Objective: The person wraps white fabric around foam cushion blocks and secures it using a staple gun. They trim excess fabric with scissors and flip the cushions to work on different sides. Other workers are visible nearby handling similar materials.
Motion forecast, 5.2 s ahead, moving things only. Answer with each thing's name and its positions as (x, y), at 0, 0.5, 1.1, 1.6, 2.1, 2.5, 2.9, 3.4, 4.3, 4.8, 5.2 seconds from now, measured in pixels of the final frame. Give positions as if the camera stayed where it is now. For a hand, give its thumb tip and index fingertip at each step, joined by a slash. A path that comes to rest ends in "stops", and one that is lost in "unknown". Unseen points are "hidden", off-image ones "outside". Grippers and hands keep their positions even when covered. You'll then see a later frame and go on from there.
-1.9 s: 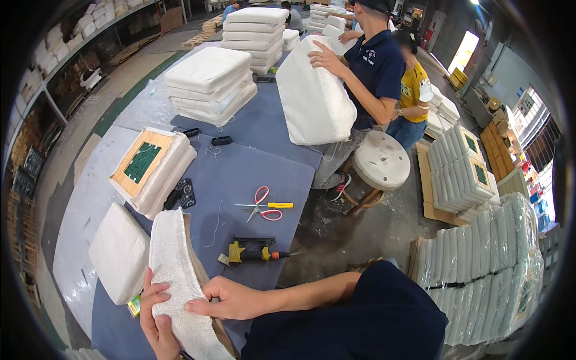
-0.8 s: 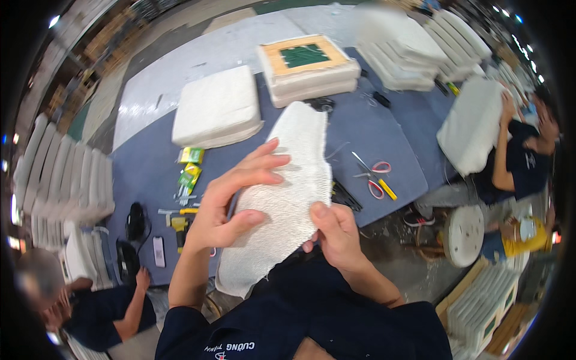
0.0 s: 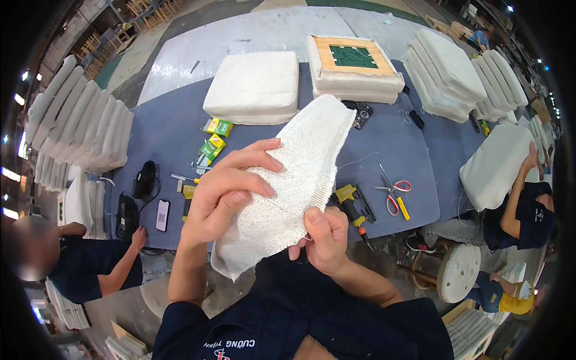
white fabric cushion with wooden base: (288, 184) (276, 172) (240, 182) (259, 190) (267, 198) (270, 198) (236, 167) (236, 168) (242, 180) (221, 266) (212, 267)
yellow and black staple gun: (354, 206) (354, 206) (354, 206) (354, 206) (354, 206) (354, 206) (354, 206) (352, 195) (273, 216) (381, 201) (378, 204)
small beige block: (342, 190) (342, 190) (331, 193) (295, 202) (285, 200) (288, 196) (364, 162) (361, 168) (345, 192) hidden hidden
left hand: (251, 199)/(270, 186) (267, 217)/(214, 154) (275, 207)/(201, 141) (303, 222)/(243, 151) (311, 221)/(259, 154) (309, 218)/(258, 152) (227, 160)/(225, 124) (223, 153)/(219, 125) (226, 170)/(226, 142) (267, 288)/(233, 265) (274, 287)/(208, 244)
right hand: (307, 210)/(294, 240) (261, 223)/(264, 238) (328, 171)/(332, 172) (292, 171)/(313, 189) (274, 166)/(292, 185) (280, 161)/(308, 178) (370, 158)/(364, 166) (344, 195)/(352, 182) (265, 220)/(265, 198) (373, 194)/(384, 184) (359, 192)/(365, 180)

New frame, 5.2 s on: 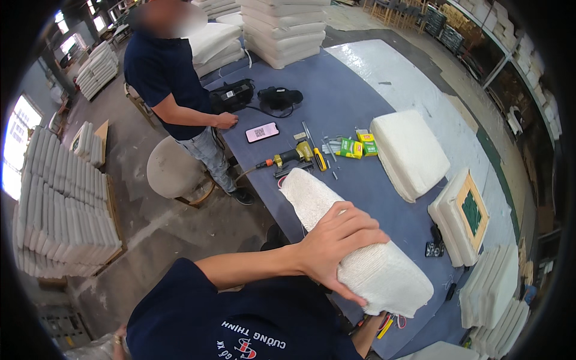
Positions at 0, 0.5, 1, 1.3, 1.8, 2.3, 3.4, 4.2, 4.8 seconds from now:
white fabric cushion with wooden base: (360, 247) (353, 236) stops
left hand: (362, 299)/(385, 236) (386, 201)/(388, 184) (291, 247)/(293, 224) (299, 229)/(290, 214) (270, 156)/(262, 146) (284, 145)/(284, 139) (291, 216)/(287, 201) (262, 299)/(262, 302) (259, 284)/(260, 287)
right hand: (380, 290)/(389, 288) (408, 289)/(405, 286) (364, 305)/(361, 305) (399, 297)/(406, 299) (383, 305)/(391, 308) (382, 302)/(389, 304) (382, 315)/(387, 313) (378, 317)/(382, 316) (378, 315)/(381, 313)

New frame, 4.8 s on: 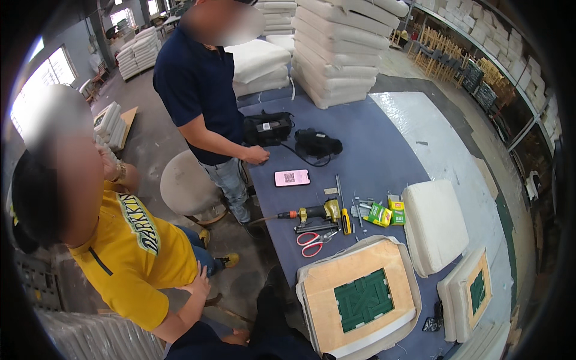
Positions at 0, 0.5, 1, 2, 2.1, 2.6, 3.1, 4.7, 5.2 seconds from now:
left hand: (250, 327)/(250, 329) (247, 329)/(247, 331) (238, 318)/(238, 320) (253, 299)/(256, 301) (255, 287)/(257, 288) (301, 320)/(310, 307) (304, 354)/(317, 352) (320, 359)/(322, 356) (316, 356)/(320, 353)

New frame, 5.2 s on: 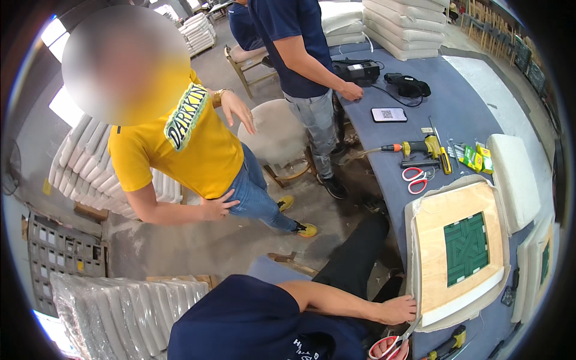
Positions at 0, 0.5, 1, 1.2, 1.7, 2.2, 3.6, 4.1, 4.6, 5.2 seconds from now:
left hand: (405, 322)/(410, 318) (404, 320)/(410, 318) (403, 319)/(408, 315) (404, 320)/(408, 316) (397, 318)/(403, 315) (392, 321)/(399, 320) (401, 313)/(398, 311) (403, 316)/(399, 312) (401, 312)/(396, 310) (399, 312)/(396, 311)
right hand: (407, 342)/(394, 342) (408, 341)/(396, 343) (412, 335)/(401, 338) (412, 335)/(401, 337) (406, 342)/(391, 344) (400, 340)/(381, 342) (397, 328)/(375, 336) (391, 329)/(371, 337) (396, 332)/(375, 337) (392, 330)/(372, 335)

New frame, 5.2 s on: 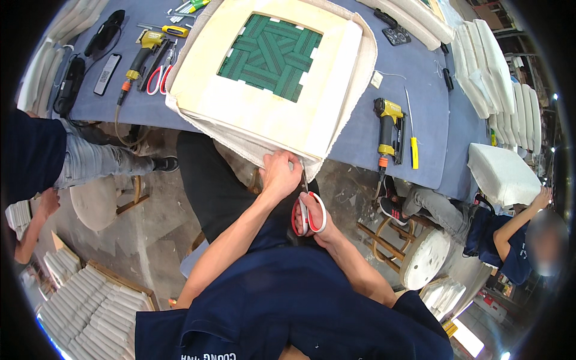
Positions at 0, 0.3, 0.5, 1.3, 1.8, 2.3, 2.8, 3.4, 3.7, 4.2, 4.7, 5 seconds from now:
white fabric cushion with wooden base: (272, 70) (272, 70) (272, 70) (272, 70) (266, 74) (260, 117) (264, 65) (293, 69) stops
red and white scissors: (307, 203) (305, 196) (304, 202) (372, 172) (359, 138) (341, 172) (331, 156) (327, 189) (315, 204) (310, 198) (311, 202) (308, 197)
left hand: (297, 165)/(294, 166) (295, 166)/(292, 166) (294, 165)/(291, 164) (237, 181)/(233, 181) (216, 126)/(226, 131) (138, 48)/(139, 57) (147, 46)/(142, 40) (281, 174)/(288, 163) (279, 185)/(288, 172) stops
right hand: (304, 191)/(298, 212) (307, 184)/(297, 213) (302, 191)/(294, 214) (352, 176)/(357, 175) (344, 135)/(352, 126) (322, 166)/(338, 159) (314, 146)/(322, 141) (317, 184)/(315, 200) (319, 186)/(308, 219) (312, 179)/(304, 211) (314, 184)/(307, 215) (312, 180)/(304, 210)

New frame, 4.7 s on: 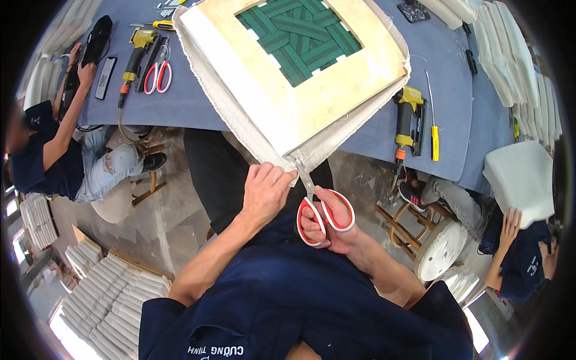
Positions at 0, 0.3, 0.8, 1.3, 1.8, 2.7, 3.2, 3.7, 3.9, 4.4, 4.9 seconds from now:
white fabric cushion with wooden base: (294, 61) (294, 61) (294, 61) (294, 61) (294, 61) (294, 61) (294, 61) (290, 37) (291, 34) (287, 29) hidden
red and white scissors: (317, 203) (313, 199) (310, 199) (311, 195) (311, 198) (433, 130) (440, 113) stops
left hand: (287, 185)/(294, 175) (287, 182)/(293, 172) (288, 183)/(292, 176) (289, 175)/(290, 167) (291, 160)/(292, 153) (164, 184)/(168, 178) (164, 156)/(159, 150) (232, 55)/(218, 60) (229, 50)/(211, 59) (213, 16)/(205, 27) unknown
right hand: (320, 183)/(312, 217) (318, 179)/(308, 212) (315, 179)/(304, 211) (312, 177)/(306, 209) (309, 178)/(303, 209) (433, 125)/(434, 133) (409, 101)/(415, 94) (397, 72)/(410, 60) (403, 40)/(411, 29) (381, 12)/(368, 15) (413, 87)/(378, 53)

